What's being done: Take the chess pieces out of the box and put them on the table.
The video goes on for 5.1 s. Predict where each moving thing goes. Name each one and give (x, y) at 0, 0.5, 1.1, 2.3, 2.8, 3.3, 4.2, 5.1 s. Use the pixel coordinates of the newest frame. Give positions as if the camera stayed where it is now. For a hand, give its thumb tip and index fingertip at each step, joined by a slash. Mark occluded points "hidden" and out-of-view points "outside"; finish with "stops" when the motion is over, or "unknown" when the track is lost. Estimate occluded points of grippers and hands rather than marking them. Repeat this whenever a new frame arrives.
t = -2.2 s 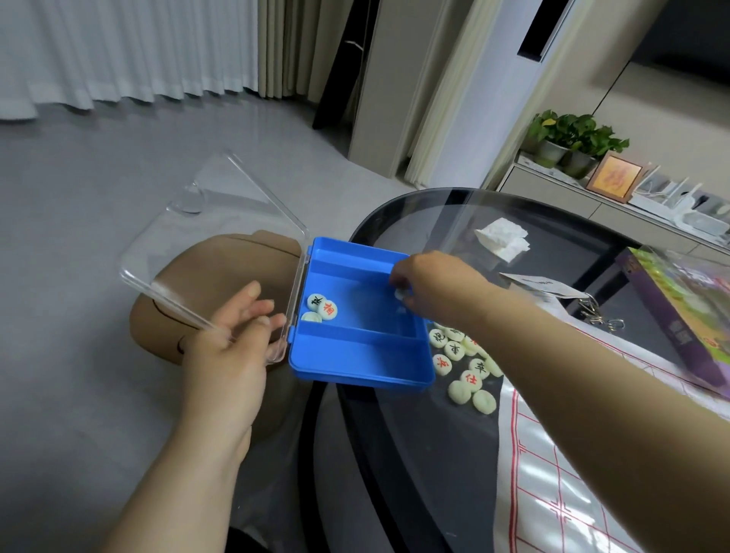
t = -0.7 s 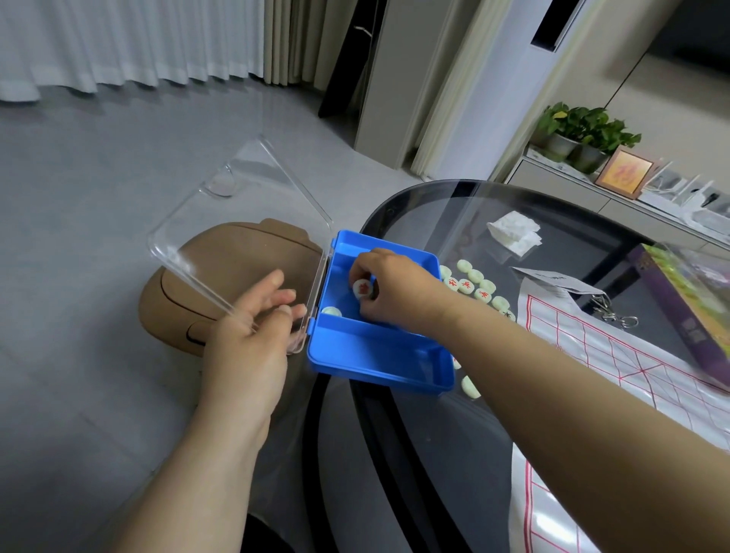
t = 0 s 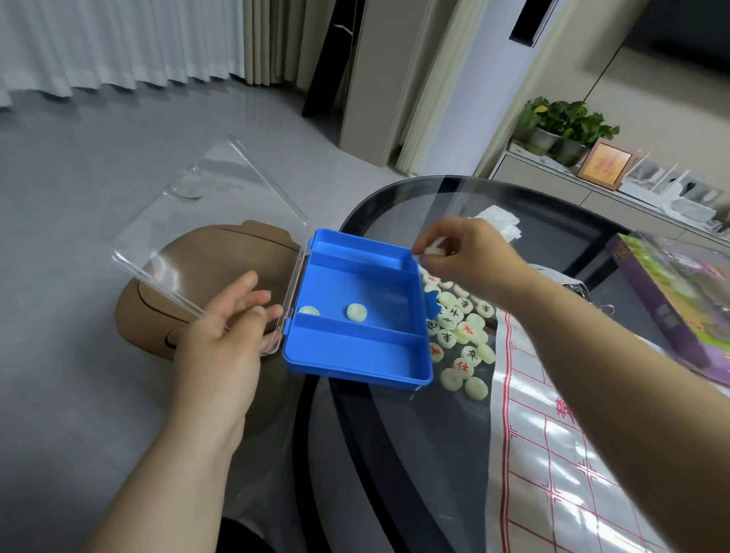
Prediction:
blue plastic box with clear lid: (354, 308) (352, 307) (356, 312) (350, 304) (332, 289) (345, 267) outside outside
round pale green chess piece: (308, 310) (308, 310) (308, 310) (463, 295) (470, 325) hidden hidden hidden
left hand: (256, 295)/(251, 255) (256, 299)/(254, 258) (259, 299)/(255, 259) (255, 299)/(267, 278) (254, 297)/(233, 259) (273, 290)/(259, 255) outside outside
right hand: (416, 255)/(411, 255) (449, 277)/(438, 259) (344, 298)/(329, 297) (450, 298)/(453, 286) (454, 323)/(446, 303) (468, 308)/(460, 291) outside outside

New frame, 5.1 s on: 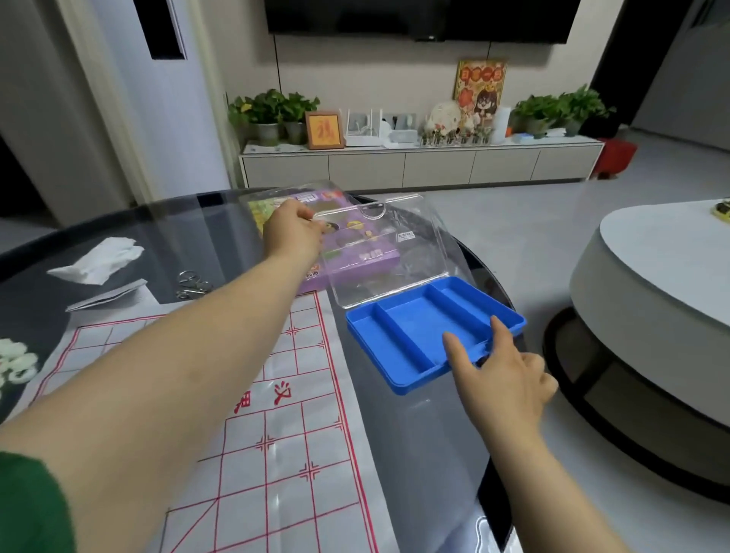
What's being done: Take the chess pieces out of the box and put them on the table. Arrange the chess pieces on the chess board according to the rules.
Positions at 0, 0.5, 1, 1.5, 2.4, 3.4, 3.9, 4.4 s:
blue plastic box with clear lid: (428, 325) (424, 323) (424, 304) stops
left hand: (315, 221)/(315, 213) (317, 230)/(308, 209) (138, 372)/(169, 358) outside/(32, 459) outside outside outside outside
right hand: (448, 331)/(490, 308) (446, 334)/(474, 311) (413, 354)/(409, 341) (180, 401)/(185, 366) outside outside outside outside

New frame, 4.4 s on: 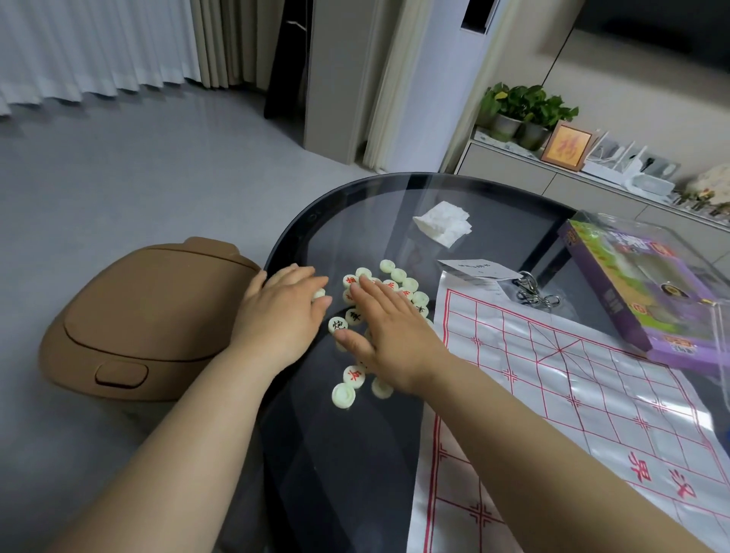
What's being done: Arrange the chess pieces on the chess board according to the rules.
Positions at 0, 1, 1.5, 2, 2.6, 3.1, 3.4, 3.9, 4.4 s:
round chess piece, black soldier: (343, 396) (343, 396) (343, 396) (343, 396) (342, 395) (373, 390) (373, 390) (377, 428) (344, 397)
left hand: (327, 283)/(328, 258) (330, 322)/(345, 275) (366, 312)/(358, 267) (354, 294)/(364, 257) (366, 394)/(352, 344) (366, 415)/(353, 394) (379, 435)/(371, 394) (388, 442)/(371, 439) (334, 388)/(344, 375)
right hand: (332, 326)/(343, 274) (346, 343)/(335, 297) (370, 336)/(375, 285) (394, 317)/(396, 278) (409, 394)/(402, 364) (394, 406)/(385, 377) (402, 400)/(387, 369) (407, 404)/(388, 377) (413, 397)/(390, 365)

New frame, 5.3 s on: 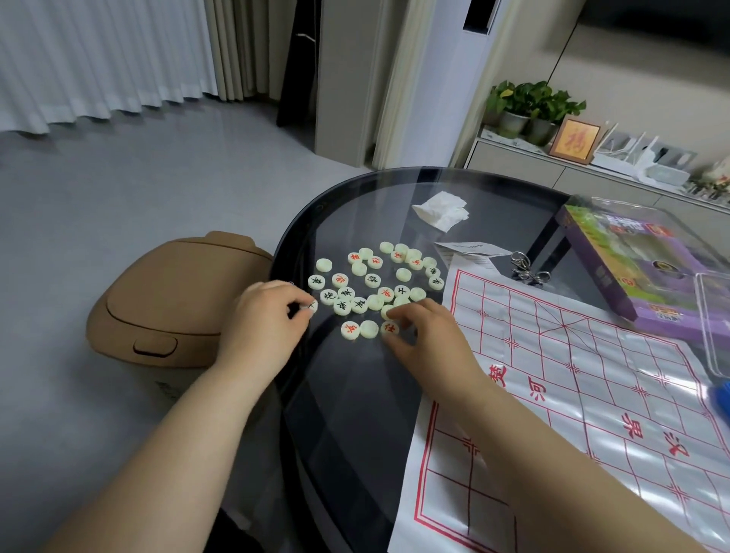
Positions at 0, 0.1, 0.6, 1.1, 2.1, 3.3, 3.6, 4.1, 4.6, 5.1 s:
round chess piece, red soldier: (350, 330) (350, 330) (350, 330) (340, 338) (342, 354) (362, 389) stops
round chess piece, red soldier: (368, 330) (368, 330) (368, 330) (367, 327) (368, 359) (381, 378) stops
round chess piece, red advisor: (390, 328) (391, 332) (404, 352) stops
round chess piece, red cannon: (340, 279) (340, 279) (340, 279) (340, 279) (340, 279) (340, 279) (340, 279) (340, 279) (338, 281) (385, 317)
round chess piece, black character: (388, 311) (388, 319) (393, 326) (393, 326) (393, 326) (393, 326) (384, 323) (370, 277) (364, 280) (358, 282)
left hand: (307, 298)/(310, 294) (317, 295)/(319, 290) (370, 325)/(366, 289) (353, 328)/(356, 310) (358, 350)/(358, 334) (332, 300)/(332, 296) (319, 288)/(322, 268) (323, 258)/(323, 242) (328, 261)/(334, 252) (323, 261)/(326, 248)
right hand: (381, 319)/(381, 300) (383, 323)/(381, 309) (368, 330)/(362, 297) (370, 318)/(391, 335) (361, 360)/(359, 356) (395, 307)/(384, 292) (376, 317)/(370, 304) (351, 278)/(349, 265) (331, 272)/(331, 263) (373, 316)/(378, 309)

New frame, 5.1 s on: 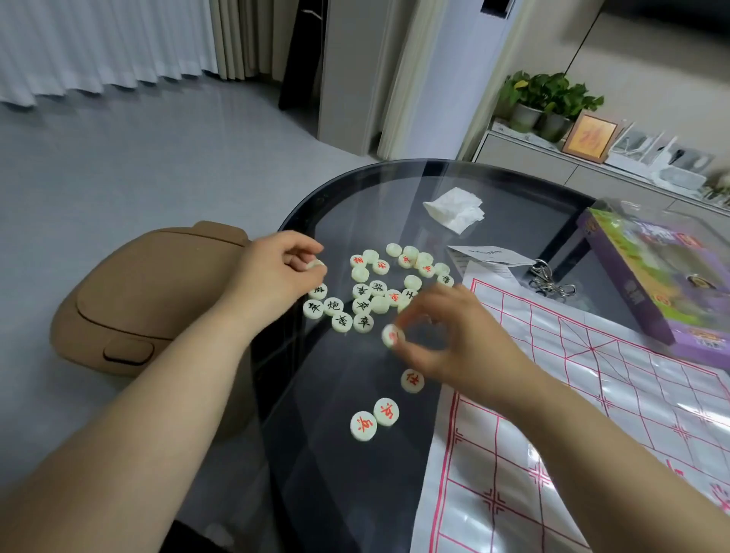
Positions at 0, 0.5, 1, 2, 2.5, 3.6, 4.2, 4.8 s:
round chess piece, red cannon: (392, 335) (394, 382) stops
round chess piece, red chariot: (316, 266) (301, 281) (352, 355) (350, 377) stops
round chess piece, black advisor: hidden (434, 311) (434, 311) (417, 302) (423, 314) hidden hidden (411, 297)
round chess piece, red character: (392, 298) (392, 298) (392, 298) (392, 298) (392, 298) (393, 298) (395, 306) (415, 353)
round chess piece, black horse: (363, 322) (363, 322) (363, 322) (363, 322) (363, 322) (363, 322) (363, 322) (391, 330)
left hand: (322, 265)/(327, 251) (295, 268)/(316, 259) (365, 354)/(377, 345) (331, 309)/(340, 264) (330, 306)/(341, 266) (373, 299)/(371, 285) (396, 291)/(386, 279) (402, 307)/(391, 300)
right hand: (380, 336)/(385, 327) (391, 388)/(392, 376) (393, 387)/(392, 376) (402, 291)/(409, 285) (425, 303)/(413, 295) (400, 295)/(381, 278) (391, 297)/(392, 290) (416, 351)/(405, 329)

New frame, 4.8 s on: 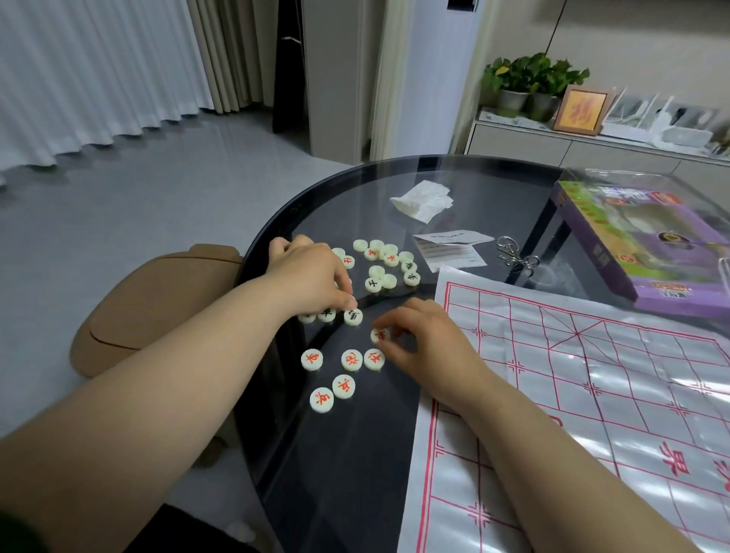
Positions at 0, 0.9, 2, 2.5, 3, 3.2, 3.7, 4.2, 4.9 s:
round chess piece, red character: (327, 269) (327, 269) (327, 269) (337, 266) (321, 291) (299, 305) (302, 336) (310, 340) (310, 340)
round chess piece, black advisor: (389, 280) (389, 280) (391, 280) (399, 295) (389, 304) (386, 327) (390, 323) (362, 305) (362, 305)
round chess piece, red character: (376, 271) (376, 271) (376, 271) (376, 271) (376, 271) (376, 271) (376, 271) (376, 271) (389, 281)
left hand: (363, 294)/(355, 289) (312, 329)/(308, 319) (322, 251)/(321, 245) (345, 255)/(321, 256) (320, 288)/(334, 293) (296, 292)/(308, 287) (303, 324)/(307, 327) (288, 265)/(302, 261) (337, 246)/(336, 229)
right hand: (372, 331)/(364, 313) (369, 335)/(365, 323) (390, 273)/(389, 274) (401, 283)/(394, 281) (383, 298)/(374, 291) (381, 318)/(370, 318) (381, 323)/(369, 309) (391, 260)/(377, 248) (385, 271)/(389, 271)

